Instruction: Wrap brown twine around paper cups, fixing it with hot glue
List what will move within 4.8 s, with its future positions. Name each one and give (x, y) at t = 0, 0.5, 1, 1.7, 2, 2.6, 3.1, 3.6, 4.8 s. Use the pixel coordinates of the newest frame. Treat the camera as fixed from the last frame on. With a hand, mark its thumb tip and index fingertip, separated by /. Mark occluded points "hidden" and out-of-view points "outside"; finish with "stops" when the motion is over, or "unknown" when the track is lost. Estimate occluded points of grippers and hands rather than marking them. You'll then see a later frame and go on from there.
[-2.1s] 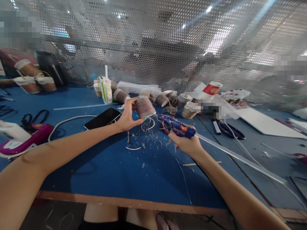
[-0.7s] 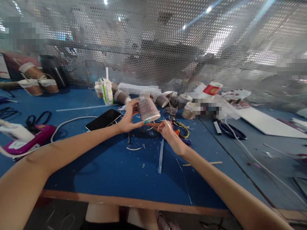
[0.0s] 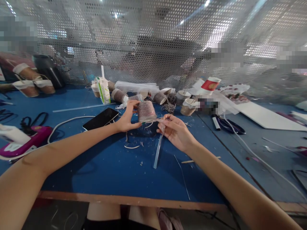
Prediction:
twine-wrapped paper cup: (146, 112) (147, 113) (147, 113) (147, 113) (145, 112) (145, 112) (146, 112) (147, 113) (152, 120)
left hand: (143, 125)/(141, 102) (143, 125)/(143, 104) (143, 125)/(142, 104) (143, 125)/(143, 104) (143, 124)/(141, 102) (143, 124)/(141, 102) (142, 124)/(141, 103) (141, 125)/(141, 105) (143, 131)/(148, 108)
right hand: (161, 120)/(166, 119) (163, 117)/(169, 117) (159, 119)/(167, 118) (166, 118)/(176, 118) (175, 118)/(171, 120) (165, 120)/(162, 126) (166, 123)/(161, 126) (172, 114)/(174, 121) (155, 132)/(161, 111)

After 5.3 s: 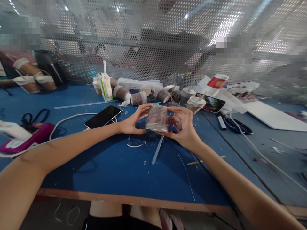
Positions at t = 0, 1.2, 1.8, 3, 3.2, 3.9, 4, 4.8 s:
twine-wrapped paper cup: (157, 119) (145, 101) (143, 100) (146, 102) stops
blue hot glue gun: (171, 129) (171, 127) (186, 120) (177, 125) (177, 125) (183, 123) (184, 122) (183, 119)
left hand: (148, 133)/(153, 105) (145, 114)/(134, 93) (142, 112)/(133, 91) (145, 114)/(136, 94) stops
right hand: (158, 133)/(170, 109) (175, 137)/(175, 130) (171, 123)/(172, 125) (168, 129)/(174, 134) (169, 129)/(175, 134) (174, 128)/(178, 131) (174, 127)/(179, 130) (174, 122)/(179, 126)

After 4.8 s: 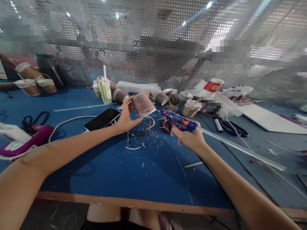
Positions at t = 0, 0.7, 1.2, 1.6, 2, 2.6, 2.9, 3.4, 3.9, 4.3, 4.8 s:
twine-wrapped paper cup: (143, 105) (147, 107) (149, 109) (152, 114) (152, 116) (152, 115) (152, 116) (152, 116) (150, 113) stops
blue hot glue gun: (180, 121) (166, 137) stops
left hand: (143, 119)/(134, 98) (145, 121)/(138, 98) (147, 124)/(142, 101) (148, 129)/(147, 104) (148, 129)/(149, 105) (148, 129)/(148, 104) (148, 129)/(148, 104) (148, 129)/(148, 105) (144, 125)/(145, 103) stops
right hand: (172, 125)/(176, 129) (181, 122)/(183, 118) (160, 124)/(167, 128) (164, 121)/(175, 121) (166, 119)/(176, 120) (165, 118)/(177, 120) (165, 120)/(173, 122) (164, 123)/(170, 125) (179, 122)/(172, 120) (162, 132)/(160, 133) (171, 121)/(170, 131)

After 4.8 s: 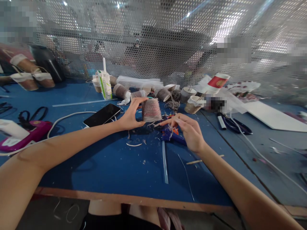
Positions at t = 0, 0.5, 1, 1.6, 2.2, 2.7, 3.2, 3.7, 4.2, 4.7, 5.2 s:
twine-wrapped paper cup: (152, 110) (152, 112) (151, 112) (152, 111) (152, 111) (153, 111) (153, 112) (152, 110) (153, 111) (158, 117) (150, 106)
left hand: (145, 122)/(149, 99) (146, 122)/(150, 101) (144, 122)/(151, 101) (146, 122)/(147, 101) (147, 124)/(147, 102) (147, 124)/(147, 101) (148, 125)/(147, 102) (148, 124)/(145, 102) (147, 127)/(148, 100) (149, 132)/(153, 101) (149, 120)/(145, 95)
right hand: (175, 117)/(173, 128) (172, 115)/(173, 123) (170, 118)/(171, 130) (171, 119)/(170, 127) (178, 111)/(176, 123) (182, 110)/(180, 122) (182, 110)/(182, 122) (181, 112)/(182, 123) (166, 127)/(174, 105) (160, 129)/(170, 104) (170, 134)/(175, 109)

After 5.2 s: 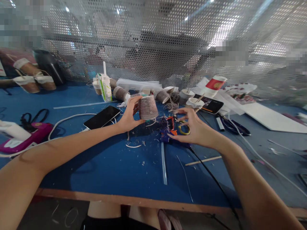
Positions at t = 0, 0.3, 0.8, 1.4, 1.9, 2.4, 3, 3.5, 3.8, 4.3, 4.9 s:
twine-wrapped paper cup: (148, 108) (146, 105) (143, 104) (142, 103) (142, 103) (143, 103) (143, 103) (142, 103) (143, 103) (144, 104) (146, 107)
blue hot glue gun: (168, 137) (168, 135) (184, 114) (180, 120) (180, 120) (176, 123) (175, 124) (182, 119) (181, 121) (173, 124) (166, 128)
left hand: (148, 121)/(143, 97) (148, 118)/(140, 95) (146, 116)/(135, 95) (145, 116)/(133, 96) (146, 116)/(134, 96) (146, 116)/(135, 98) (145, 116)/(134, 98) (146, 116)/(134, 97) (146, 116)/(134, 97) (146, 117)/(136, 96) (146, 119)/(140, 98)
right hand: (168, 135)/(173, 111) (173, 142)/(174, 131) (174, 119)/(179, 120) (164, 125)/(171, 131) (164, 122)/(175, 137) (160, 127)/(173, 139) (162, 128)/(174, 138) (167, 123)/(178, 136) (165, 124)/(177, 137) (170, 130)/(177, 127) (170, 128)/(165, 128)

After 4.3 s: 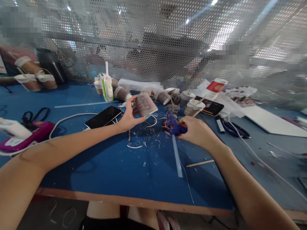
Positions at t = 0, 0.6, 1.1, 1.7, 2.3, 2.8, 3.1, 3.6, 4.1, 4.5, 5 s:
twine-wrapped paper cup: (146, 105) (148, 108) (148, 109) (148, 109) (148, 109) (149, 109) (148, 109) (149, 110) (146, 111) (144, 107) (144, 107)
blue hot glue gun: (175, 125) (169, 129) stops
left hand: (148, 118)/(138, 97) (148, 120)/(142, 99) (149, 121)/(143, 99) (149, 121)/(143, 99) (150, 121)/(144, 100) (149, 121)/(144, 100) (149, 121)/(143, 99) (149, 122)/(145, 100) (147, 121)/(145, 99) (154, 117)/(152, 104) (156, 112)/(149, 121)
right hand: (171, 132)/(179, 128) (172, 130)/(167, 129) (175, 121)/(166, 122) (182, 117)/(172, 118) (175, 120)/(166, 125) (180, 115)/(169, 122) (186, 113)/(177, 120) (182, 115)/(176, 119) (199, 111)/(192, 113) (192, 110)/(177, 121) (179, 115)/(163, 125)

